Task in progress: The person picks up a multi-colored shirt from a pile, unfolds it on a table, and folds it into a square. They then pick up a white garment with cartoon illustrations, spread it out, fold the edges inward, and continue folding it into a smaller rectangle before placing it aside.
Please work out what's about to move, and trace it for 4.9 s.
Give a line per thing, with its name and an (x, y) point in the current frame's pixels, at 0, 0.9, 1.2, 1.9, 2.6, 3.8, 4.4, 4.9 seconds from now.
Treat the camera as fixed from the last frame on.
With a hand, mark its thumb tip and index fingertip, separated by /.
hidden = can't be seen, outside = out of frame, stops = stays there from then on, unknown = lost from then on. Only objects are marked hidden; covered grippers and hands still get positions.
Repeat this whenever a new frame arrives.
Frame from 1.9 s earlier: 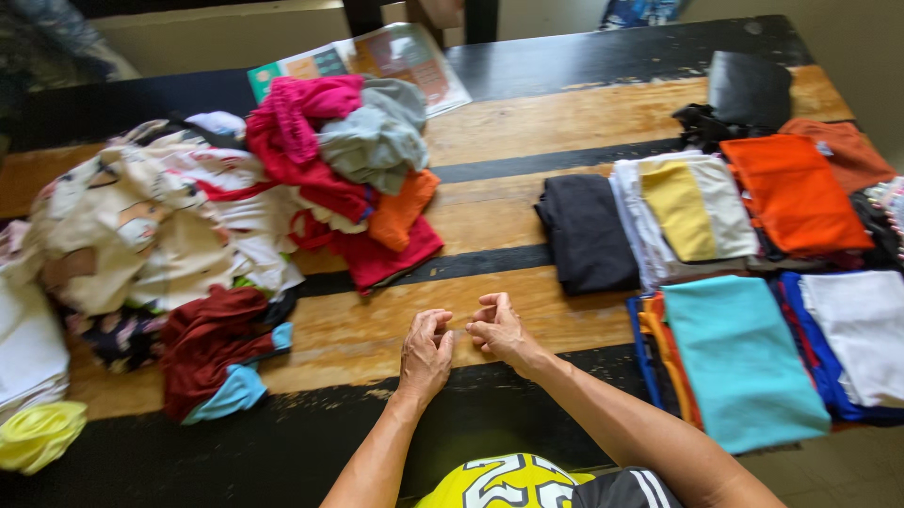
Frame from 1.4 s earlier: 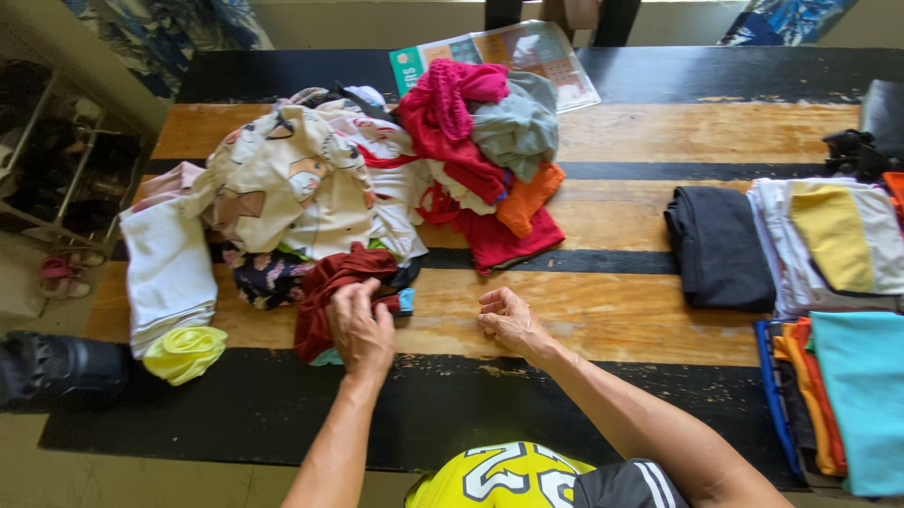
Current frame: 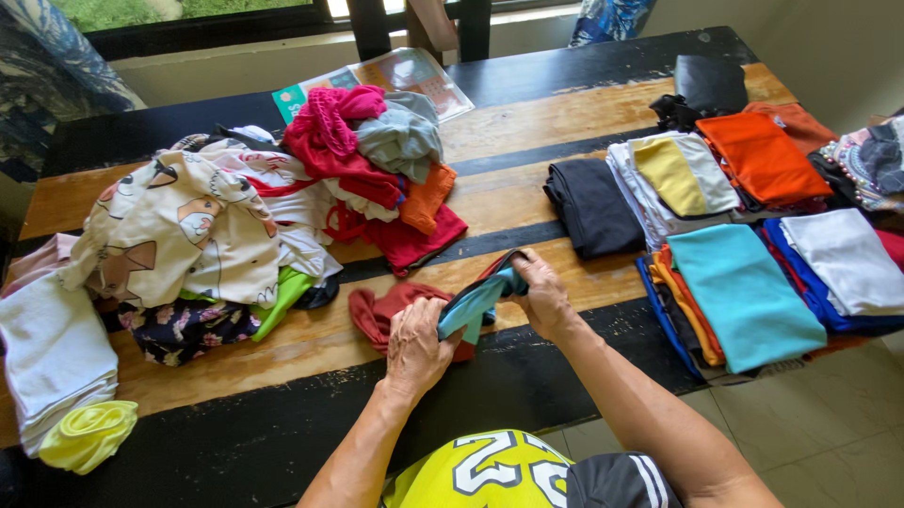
maroon and light blue tank top: (441, 309) (475, 334) (482, 331) (491, 322) (510, 331) (429, 313) (432, 306) (434, 302)
left hand: (464, 323)/(449, 307) (541, 313)/(510, 299) (525, 299)/(525, 302) (435, 296)/(447, 294) (482, 329)/(454, 269) (330, 290)/(302, 283) (385, 335)/(390, 325) (374, 327)/(374, 295)
right hand: (517, 259)/(509, 260) (553, 273)/(515, 288) (562, 293)/(540, 256) (557, 295)/(557, 296) (529, 313)/(521, 309) (528, 304)/(546, 267) (544, 283)/(540, 271) (554, 259)/(543, 247)

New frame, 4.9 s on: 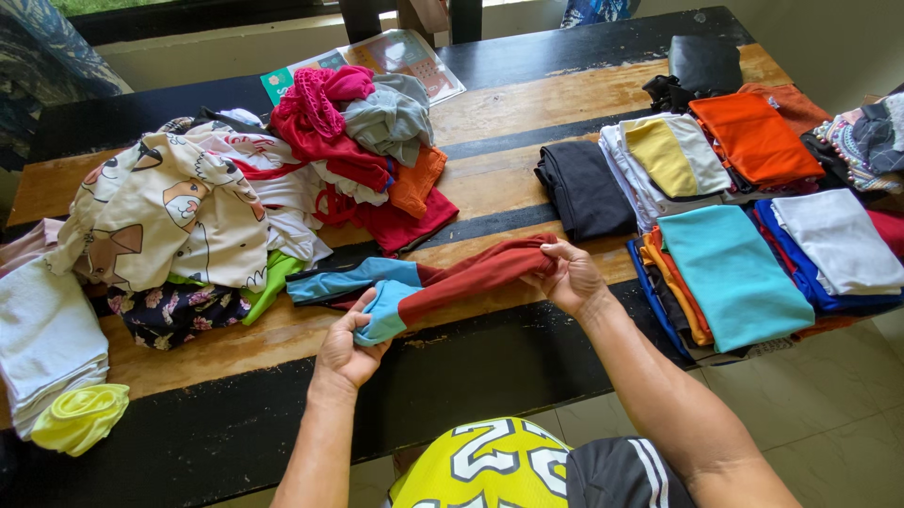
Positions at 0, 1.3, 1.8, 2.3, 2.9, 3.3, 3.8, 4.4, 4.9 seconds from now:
maroon and light blue tank top: (428, 289) (450, 296) (451, 300) (454, 309) (468, 297) (462, 303) (448, 319) (442, 317) (418, 266)
left hand: (368, 313)/(369, 282) (389, 366)/(354, 351) (385, 378)/(372, 366) (376, 390)/(359, 370) (354, 348)/(332, 345) (323, 327)/(325, 333) (308, 379)/(307, 372) (303, 373)/(316, 382) (275, 301)/(302, 284)
right hand: (547, 245)/(537, 233) (542, 339)/(556, 318) (565, 338)/(571, 330) (583, 362)/(574, 359) (603, 351)/(602, 341) (612, 358)/(611, 350) (601, 355)/(598, 353) (595, 337)/(574, 326) (577, 240)/(557, 227)

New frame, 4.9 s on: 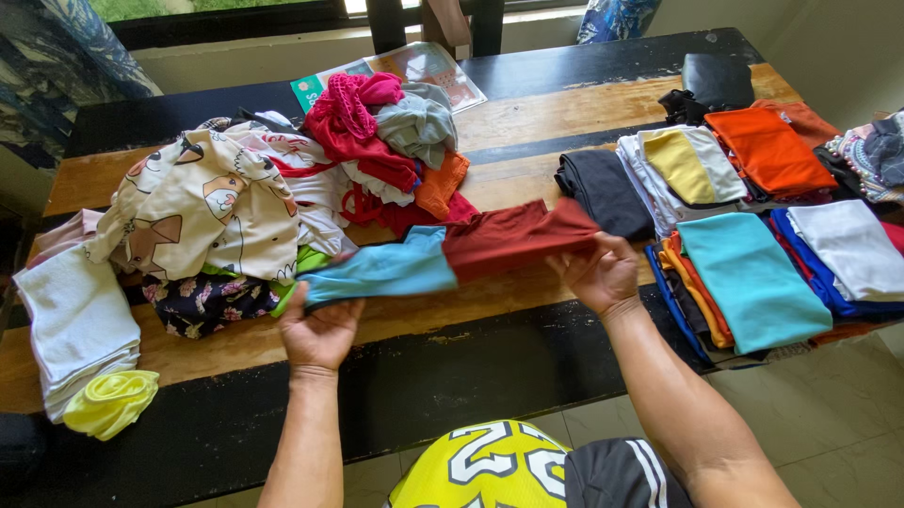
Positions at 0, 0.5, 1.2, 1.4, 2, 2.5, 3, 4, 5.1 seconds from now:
maroon and light blue tank top: (446, 257) (442, 300) (424, 314) (416, 317) (416, 321) (436, 323) (463, 324) (462, 327) (452, 324)
left hand: (309, 286)/(333, 272) (310, 355)/(317, 355) (457, 393)/(442, 345) (479, 367)/(479, 342) (434, 387)/(440, 385) (394, 341)/(390, 351) (407, 328)/(420, 337) (355, 416)/(367, 405) (347, 322)/(342, 323)
right hand: (601, 237)/(581, 224) (584, 297)/(570, 299) (516, 351)/(503, 349) (496, 349)/(480, 361) (513, 267)/(505, 262) (574, 263)/(556, 274) (574, 339)/(564, 335) (576, 354)/(575, 340) (554, 279)/(554, 283)

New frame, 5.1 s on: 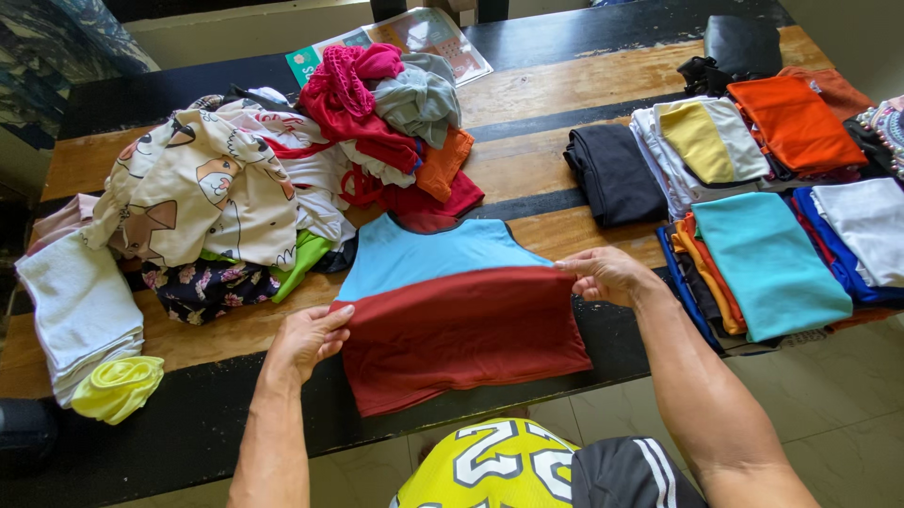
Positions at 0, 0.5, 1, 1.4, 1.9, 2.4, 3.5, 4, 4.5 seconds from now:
maroon and light blue tank top: (455, 310) (461, 319) (462, 207) (456, 279) (456, 293) (455, 296) (471, 330) stops
left hand: (347, 308)/(343, 309) (341, 292)/(346, 297) (285, 220)/(296, 214) (355, 345)/(350, 343) (367, 358)/(366, 359) (365, 369)/(358, 379) (428, 288)/(414, 276) (412, 271)/(394, 259) (402, 274)/(411, 262)
right hand: (561, 264)/(561, 268) (563, 255)/(563, 260) (653, 176)/(649, 171) (583, 305)/(583, 302) (572, 313)/(577, 318) (577, 330)/(585, 325) (484, 321)/(463, 307) (481, 323)/(461, 303) (452, 315)/(435, 288)

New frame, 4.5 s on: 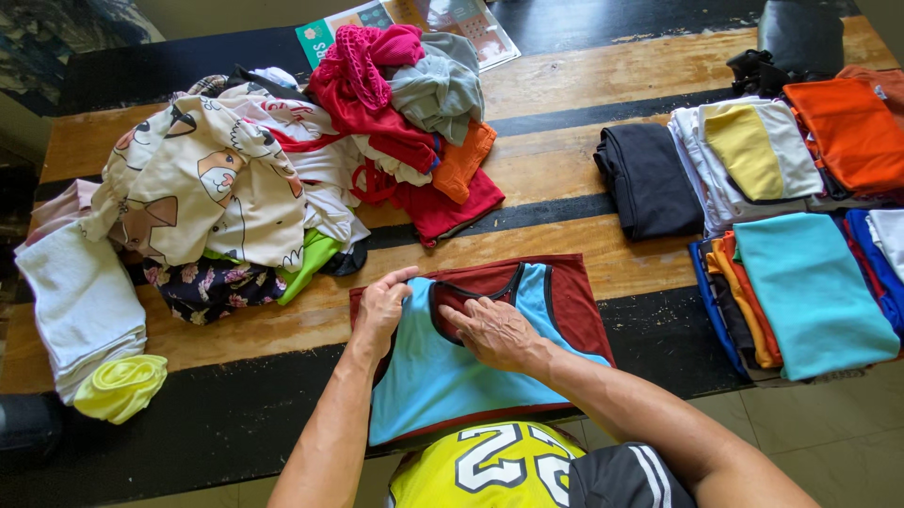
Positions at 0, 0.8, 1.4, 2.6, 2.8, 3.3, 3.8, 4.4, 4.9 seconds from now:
left hand: (410, 287)/(420, 273) (403, 291)/(400, 278) (416, 282)/(411, 274) (504, 283)/(499, 267) (503, 277)/(493, 269) (405, 263)/(406, 257) (411, 282)/(402, 278) (361, 337)/(352, 334) (394, 385)/(368, 395)
right hand: (460, 336)/(444, 306) (430, 288)/(437, 297) (535, 281)/(545, 263) (545, 254)/(546, 250) (547, 254)/(548, 251) (543, 273)/(549, 263) (519, 320)/(518, 303) (488, 308)/(474, 294) (469, 321)/(442, 303)

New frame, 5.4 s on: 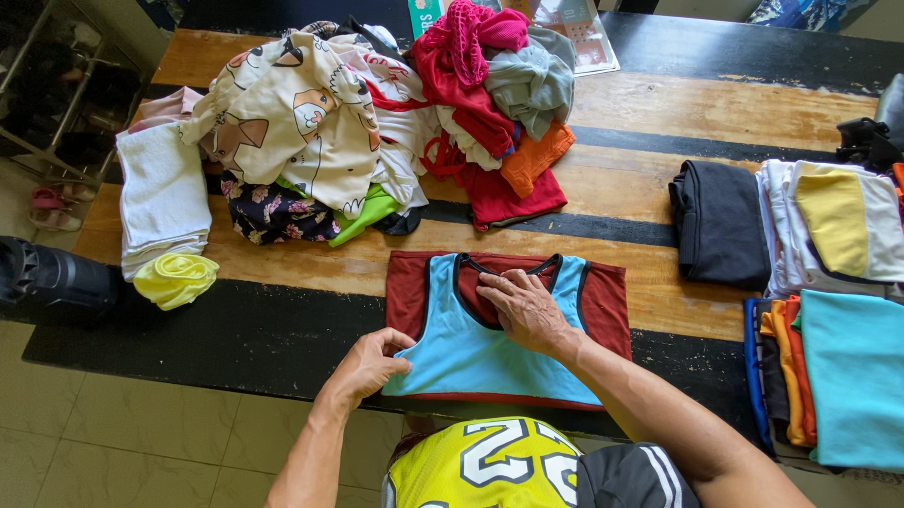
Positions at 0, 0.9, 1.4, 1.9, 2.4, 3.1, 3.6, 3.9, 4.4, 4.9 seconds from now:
left hand: (410, 366)/(411, 350) (422, 354)/(417, 350) (407, 354)/(413, 334) (400, 321)/(389, 317) (451, 268)/(457, 249) (434, 243)/(427, 239) (424, 248)/(413, 238) (442, 305)/(440, 286) (456, 344)/(449, 293) (545, 387)/(559, 336)
right hand: (501, 314)/(480, 288) (490, 293)/(484, 273) (493, 298)/(487, 265) (492, 301)/(490, 263) (566, 297)/(574, 267) (570, 282)/(584, 258) (549, 271)/(564, 247) (518, 295)/(519, 269) (534, 343)/(548, 298) (589, 320)/(610, 283)

